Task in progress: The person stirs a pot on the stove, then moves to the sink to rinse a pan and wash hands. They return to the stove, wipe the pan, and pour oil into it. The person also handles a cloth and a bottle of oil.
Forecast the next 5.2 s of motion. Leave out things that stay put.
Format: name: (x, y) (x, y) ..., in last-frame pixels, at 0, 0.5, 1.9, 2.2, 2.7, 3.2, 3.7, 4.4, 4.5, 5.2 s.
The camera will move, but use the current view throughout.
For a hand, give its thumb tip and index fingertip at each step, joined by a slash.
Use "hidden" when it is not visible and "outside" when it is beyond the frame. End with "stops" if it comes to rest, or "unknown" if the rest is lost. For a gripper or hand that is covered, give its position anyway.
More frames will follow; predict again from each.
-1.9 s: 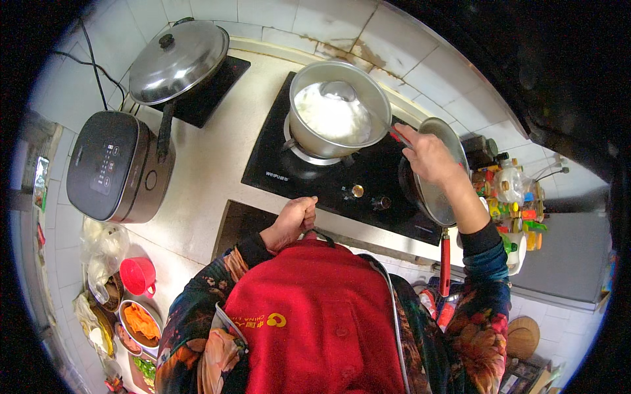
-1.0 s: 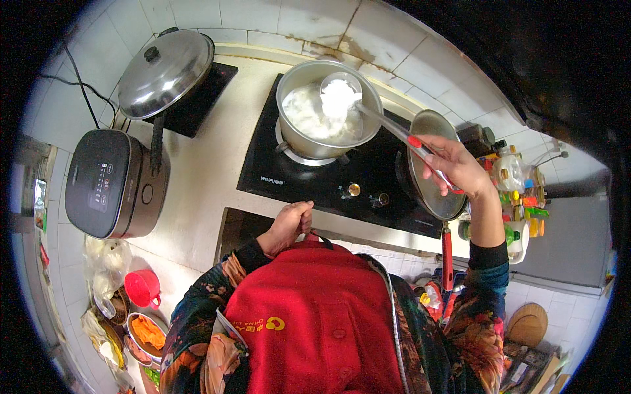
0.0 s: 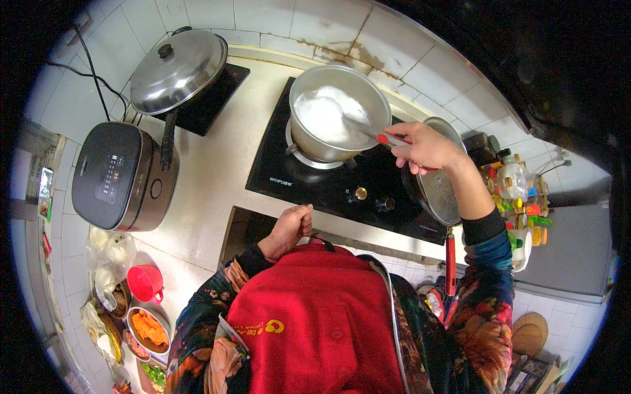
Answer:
steel ladle with red handle: (367, 132) (375, 141) (371, 111) (385, 126) (365, 129) (383, 133) (396, 122) (381, 112) (379, 106) (373, 133)
right hand: (397, 152)/(386, 140) (409, 150)/(394, 145) (422, 141)/(400, 122) (435, 141)/(414, 127) (391, 134)/(380, 131) (417, 151)/(402, 142) (433, 162)/(421, 142) (440, 153)/(419, 130) (435, 148)/(414, 125) (408, 155)/(397, 142)

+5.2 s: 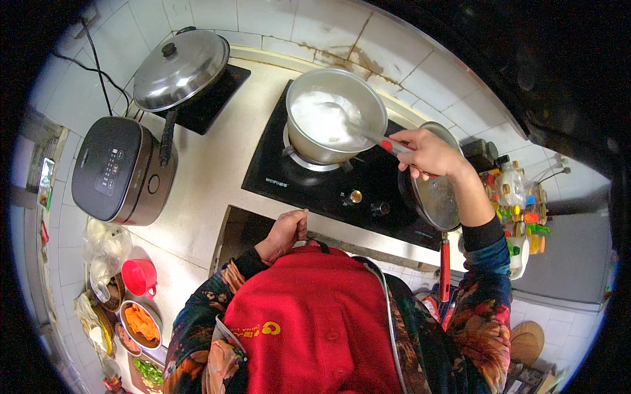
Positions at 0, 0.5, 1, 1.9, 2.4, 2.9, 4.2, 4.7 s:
steel ladle with red handle: (367, 135) (364, 147) (381, 132) (363, 116) (383, 133) (364, 135) (371, 124) (368, 119)
right hand: (401, 157)/(391, 144) (393, 157)/(379, 150) (420, 166)/(407, 150) (406, 149)/(386, 127) (425, 151)/(405, 136) (385, 139)/(374, 138) (414, 158)/(400, 142) (421, 159)/(406, 137)

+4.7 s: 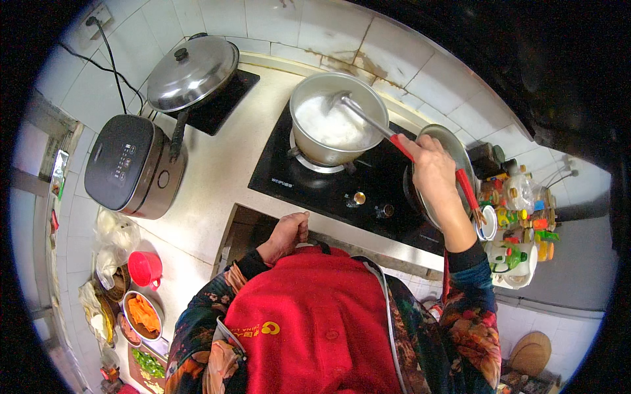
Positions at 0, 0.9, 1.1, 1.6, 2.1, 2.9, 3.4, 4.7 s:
steel ladle with red handle: (369, 119) (387, 153) (385, 151) (384, 151) (366, 151) (360, 152) (382, 132) (386, 135)
left hand: (307, 212)/(302, 225) (313, 215)/(306, 227) (315, 216)/(307, 227) (314, 215)/(307, 228) (357, 211)/(366, 201) (360, 212)/(365, 201) (341, 230)/(346, 229) (341, 234)/(345, 233)
right hand: (422, 159)/(406, 137) (385, 210)/(397, 184) (380, 209)/(392, 183) (382, 207)/(393, 182) (389, 196)/(372, 181) (367, 197)/(361, 180) (382, 188)/(382, 168) (403, 185)/(411, 159)

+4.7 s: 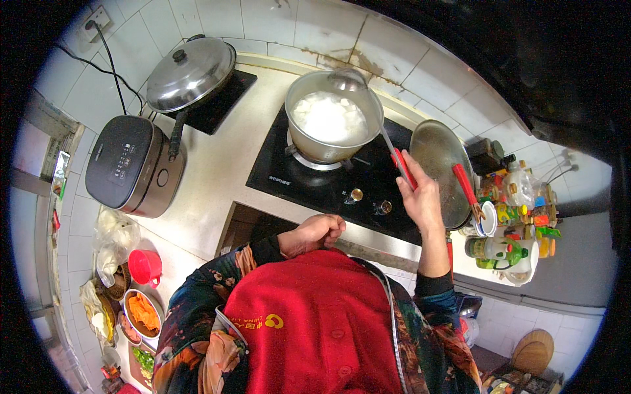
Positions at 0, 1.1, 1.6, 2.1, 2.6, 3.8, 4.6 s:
steel ladle with red handle: (381, 130) (360, 138) (380, 121) (392, 107) (375, 120) (230, 112) (227, 146)
left hand: (338, 230)/(342, 229) (336, 228)/(340, 228) (335, 227)/(340, 227) (339, 229)/(344, 228) (339, 228)/(343, 229) (242, 164)/(238, 171) (217, 187)/(209, 187)
right hand: (399, 180)/(406, 153) (393, 139)/(386, 142) (422, 134)/(413, 136) (437, 151)/(430, 124) (424, 157)/(415, 132) (327, 212)/(321, 190) (323, 240)/(322, 237)

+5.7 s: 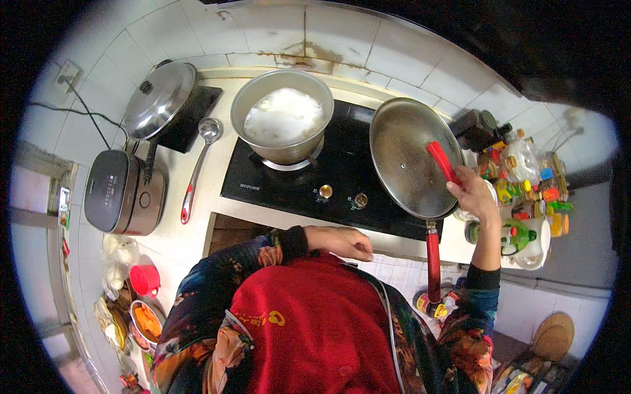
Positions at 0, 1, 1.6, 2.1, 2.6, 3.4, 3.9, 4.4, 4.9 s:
glass lid with red handle: (416, 158) (492, 144) (490, 162) (294, 162) (137, 257) (172, 283) (174, 283) (179, 290) (179, 290)
dark wok with red handle: (414, 164) (417, 161) (399, 193) (247, 263) (176, 294) (178, 282) (176, 286) (181, 293) (181, 293)
left hand: (369, 260)/(367, 255) (432, 246)/(429, 245) (371, 268)/(362, 271) (241, 346)/(241, 340) (210, 354)/(210, 351) (199, 345)/(195, 342) (200, 344)/(192, 343) (188, 346)/(179, 343) (110, 339)/(106, 337)
right hand: (449, 184)/(458, 171) (510, 189)/(509, 172) (503, 196)/(505, 177) (364, 206)/(367, 170) (175, 282)/(168, 257) (184, 285)/(177, 270) (186, 290)/(178, 270) (190, 279)/(179, 264) (288, 252)/(284, 242)

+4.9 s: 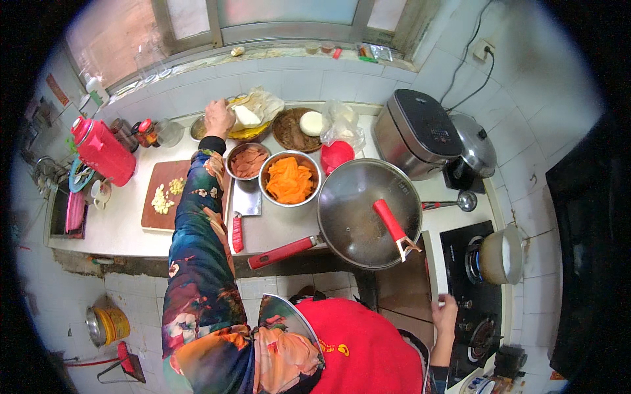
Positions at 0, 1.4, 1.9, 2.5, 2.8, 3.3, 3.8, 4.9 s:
beige cloth: (258, 104) (258, 104) (258, 104) (260, 107) (258, 89) (236, 75) (252, 53) (403, 348)
left hand: (230, 110)/(229, 103) (326, 256)/(333, 246) (233, 203)/(229, 176) (245, 139)/(252, 148) (250, 138)/(259, 146) (248, 137)/(258, 142) (247, 138)/(257, 143) (423, 334)/(420, 336)
right hand: (434, 304)/(441, 298) (408, 299)/(405, 296) (302, 115)/(311, 112) (283, 98)/(292, 95) (286, 72)/(286, 70) (263, 57)/(263, 51) (290, 33)/(287, 26) (400, 375)/(407, 362)

